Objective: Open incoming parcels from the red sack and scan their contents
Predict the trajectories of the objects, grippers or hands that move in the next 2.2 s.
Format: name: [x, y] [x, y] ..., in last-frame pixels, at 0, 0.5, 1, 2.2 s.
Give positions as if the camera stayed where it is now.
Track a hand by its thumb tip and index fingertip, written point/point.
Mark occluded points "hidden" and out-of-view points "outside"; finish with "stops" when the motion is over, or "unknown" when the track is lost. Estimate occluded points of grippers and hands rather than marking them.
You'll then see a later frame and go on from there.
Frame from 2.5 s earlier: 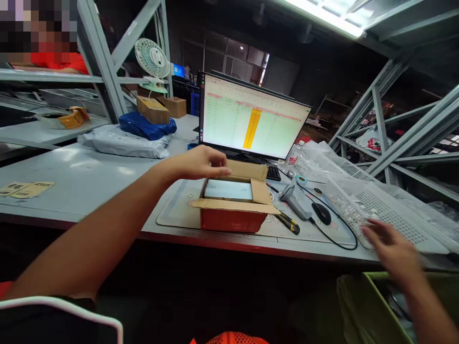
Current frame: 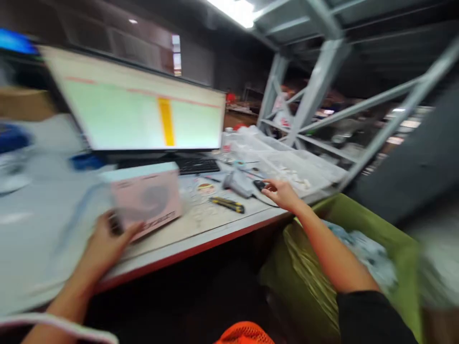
white Sbeauty product box: [145, 201] [145, 198] [101, 191] [115, 205]
grey barcode scanner: [238, 183] [228, 183] [223, 193] [224, 178]
left hand: [142, 220]/[115, 210] [120, 221]/[92, 210] [121, 215]/[161, 207] [70, 221]/[90, 230]
right hand: [262, 189]/[261, 180] [226, 191]/[231, 185] [222, 208]/[220, 203] [222, 183]/[228, 179]

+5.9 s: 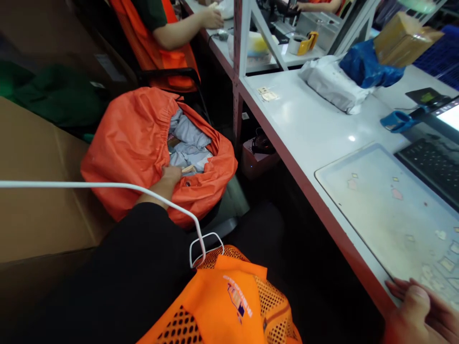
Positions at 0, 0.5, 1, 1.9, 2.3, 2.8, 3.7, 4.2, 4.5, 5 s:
tan Sbeauty padded mailer: hidden hidden outside [379, 215] [378, 215] [378, 216] [361, 198] [366, 197] [384, 202] [434, 217]

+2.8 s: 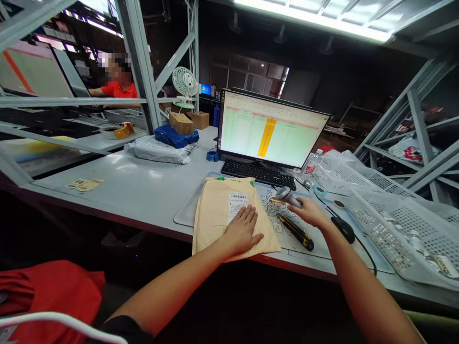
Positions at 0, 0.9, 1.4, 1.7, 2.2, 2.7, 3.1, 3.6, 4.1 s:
grey barcode scanner: [286, 198] [313, 211] stops
yellow and black utility knife: [296, 231] [296, 231] [296, 231] [287, 220] [299, 195] [253, 167] [250, 163] [286, 194] hidden
tan Sbeauty padded mailer: [229, 215] [210, 217] [210, 214] [213, 210] [219, 203] [221, 200] [222, 203] [213, 197] [212, 199]
left hand: [262, 234]/[258, 214] [231, 252]/[239, 224] [217, 242]/[235, 222] unknown
right hand: [289, 205]/[292, 207] [280, 187]/[280, 184] [268, 185]/[273, 182] [285, 222]/[288, 215] [294, 197]/[290, 194] [249, 172]/[254, 164] [258, 167]/[248, 162] [283, 196]/[282, 192] [245, 191]/[246, 175]

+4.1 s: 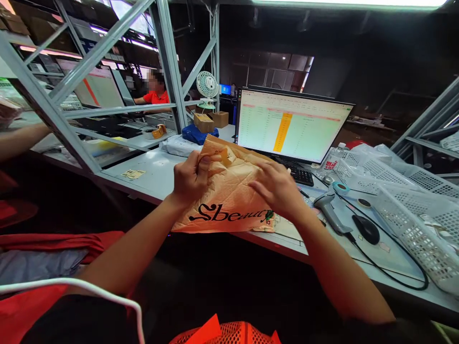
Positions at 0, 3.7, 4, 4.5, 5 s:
tan Sbeauty padded mailer: [228, 189] outside outside hidden hidden
pale yellow garment in clear bag: hidden [243, 205] [243, 208] [250, 205] [252, 208]
left hand: [208, 158]/[209, 164] [237, 197]/[231, 190] [239, 201]/[233, 193] [236, 220]/[233, 197] [245, 236]/[241, 214]
right hand: [255, 180]/[257, 166] [454, 269]/[456, 261] [244, 212]/[244, 195] [258, 212]/[258, 194] [322, 216]/[333, 210]

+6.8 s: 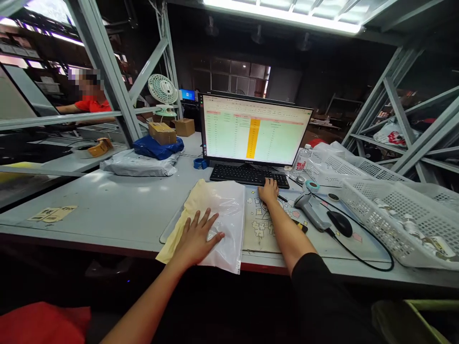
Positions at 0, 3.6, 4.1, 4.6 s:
right hand: [260, 187]/[265, 180] [187, 253]/[198, 243] [192, 250]/[201, 242] [194, 253]/[201, 247]

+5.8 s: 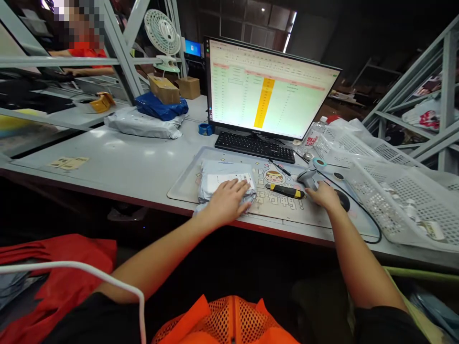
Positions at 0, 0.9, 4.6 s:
grey barcode scanner: [309, 180] [286, 168] [314, 188]
yellow and black utility knife: [285, 191] [285, 191] [202, 138]
grey plastic parcel with label: [226, 186] [221, 196] hidden
left hand: [250, 201]/[251, 184] [214, 192]/[215, 178] unknown
right hand: [306, 189]/[317, 186] [290, 184]/[291, 181] [207, 148]/[196, 129]

